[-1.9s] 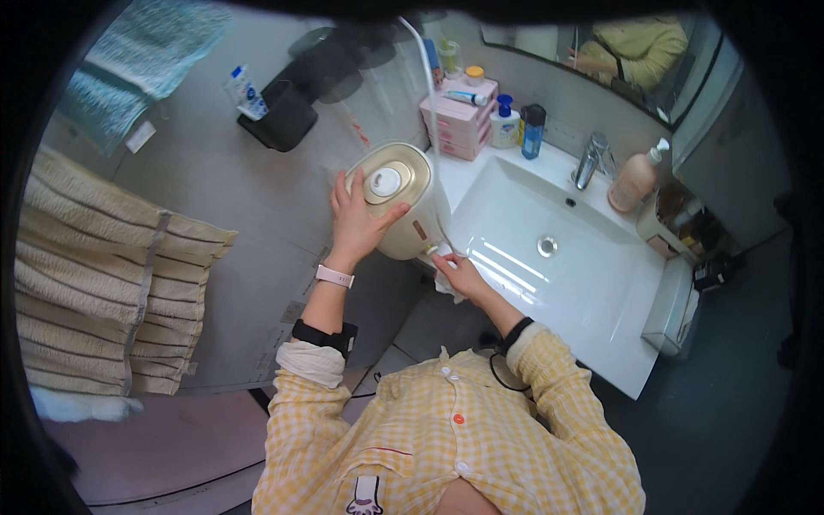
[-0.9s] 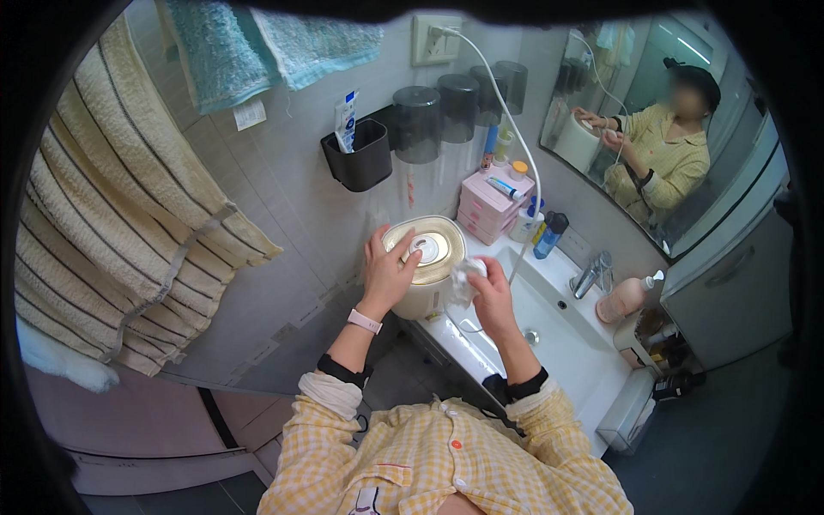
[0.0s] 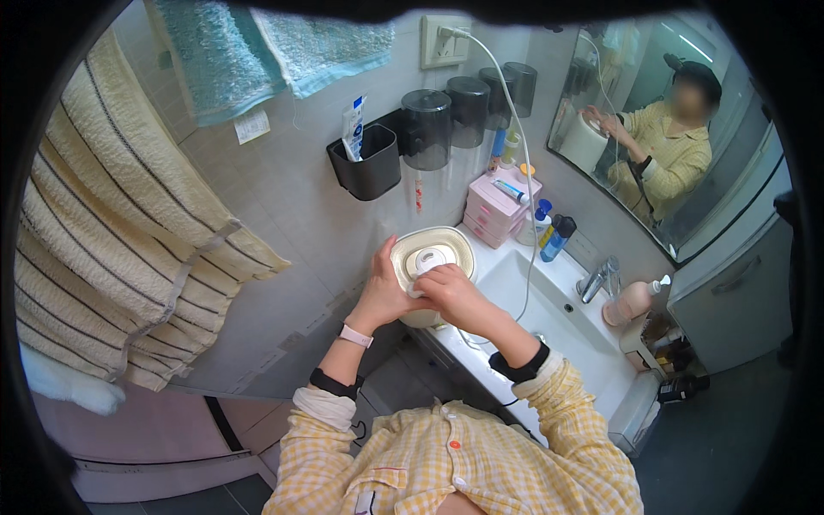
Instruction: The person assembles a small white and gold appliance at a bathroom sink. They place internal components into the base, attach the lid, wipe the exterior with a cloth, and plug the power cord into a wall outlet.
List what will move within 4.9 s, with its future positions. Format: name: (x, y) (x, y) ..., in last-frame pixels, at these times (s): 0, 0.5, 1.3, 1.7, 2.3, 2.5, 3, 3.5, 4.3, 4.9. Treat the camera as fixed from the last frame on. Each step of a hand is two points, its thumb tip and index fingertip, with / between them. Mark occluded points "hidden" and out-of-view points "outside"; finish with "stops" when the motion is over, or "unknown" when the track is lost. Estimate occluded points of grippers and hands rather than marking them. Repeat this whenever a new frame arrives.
small white cloth: (417, 290) (456, 250) (481, 260) (446, 281) (450, 278) (451, 277) (454, 274) (398, 244) (493, 294) (483, 314)
left hand: (433, 302)/(392, 236) (436, 299)/(401, 233) (437, 299)/(402, 233) (438, 299)/(400, 233) (435, 294)/(393, 231) (438, 297)/(390, 230) (436, 294)/(390, 231) (436, 294)/(385, 231) (437, 275)/(420, 244) (435, 266)/(428, 247)
right hand: (431, 298)/(421, 292) (469, 261)/(463, 251) (488, 277)/(478, 264) (454, 292)/(447, 280) (404, 260)/(399, 248) (418, 237)/(417, 228) (455, 280)/(453, 267) (400, 247)/(399, 237) (490, 296)/(496, 286) (484, 315)/(488, 306)

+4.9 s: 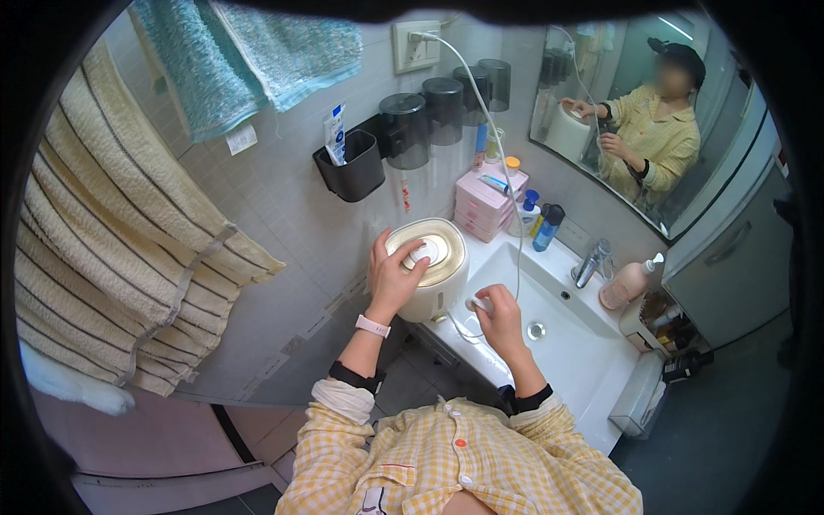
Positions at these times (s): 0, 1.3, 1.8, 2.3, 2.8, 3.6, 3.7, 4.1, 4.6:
small white cloth: (478, 305) (481, 315) (481, 321) (474, 322) (487, 274) hidden hidden hidden hidden
left hand: (427, 262)/(419, 245) (464, 215)/(463, 194) (461, 219)/(468, 207) (436, 311)/(442, 299) (420, 303)/(424, 281) (422, 304)/(417, 281) (420, 309)/(415, 285) (411, 315)/(404, 291) (416, 308)/(412, 282)
right hand: (479, 306)/(482, 297) (482, 317)/(484, 308) (482, 322)/(485, 313) (474, 324)/(478, 315) (486, 278)/(489, 261) (470, 105)/(463, 84) (474, 66)/(465, 45) (474, 59)/(440, 35) (478, 65)/(438, 35)

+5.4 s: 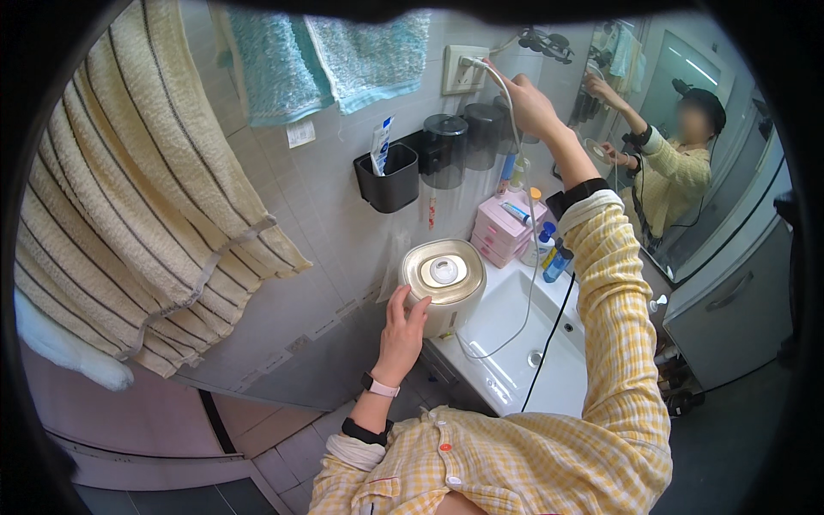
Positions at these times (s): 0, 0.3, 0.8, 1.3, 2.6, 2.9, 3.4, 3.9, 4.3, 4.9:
small white cloth: hidden hidden hidden hidden (538, 372) (531, 372) (528, 368) (526, 364) (530, 362) (529, 353)
left hand: (424, 317)/(427, 300) (425, 318)/(427, 300) (421, 318)/(426, 298) (421, 319)/(423, 298) (522, 398)/(516, 394) (530, 380)/(525, 383) (537, 340)/(548, 345) (527, 374)/(521, 369) (521, 386)/(519, 384) (520, 334)/(534, 341)
right hand: (518, 100)/(483, 63) (517, 102)/(483, 62) (500, 97)/(486, 66) (532, 179)/(537, 170) (547, 382)/(540, 368) (538, 382)/(536, 368) (532, 341)/(534, 348) (532, 370)/(530, 361) (534, 370)/(534, 361) (531, 340)/(527, 342)

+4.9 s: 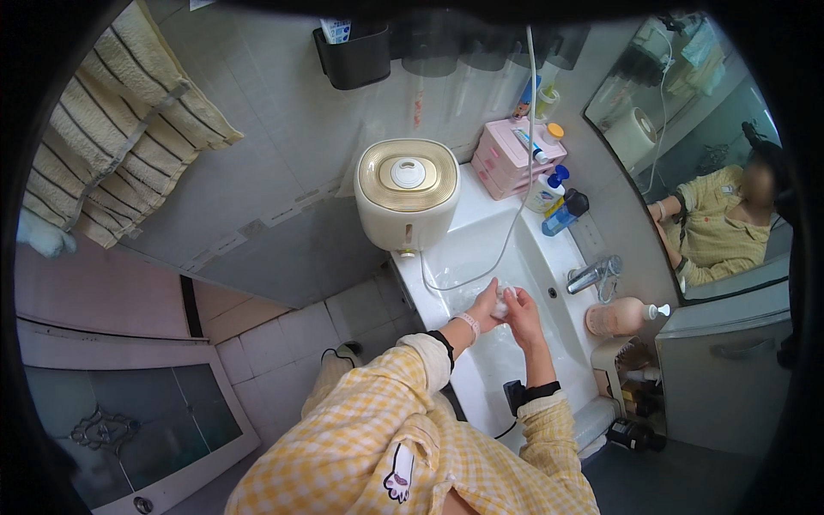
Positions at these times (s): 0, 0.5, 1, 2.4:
small white cloth: (501, 305) (525, 310) (546, 315) hidden
left hand: (498, 280)/(511, 293) (539, 304)/(537, 303) (488, 350)/(496, 343) (342, 315)/(348, 306)
right hand: (505, 291)/(502, 292) (533, 292)/(526, 298) (560, 290)/(544, 302) (588, 302)/(603, 292)

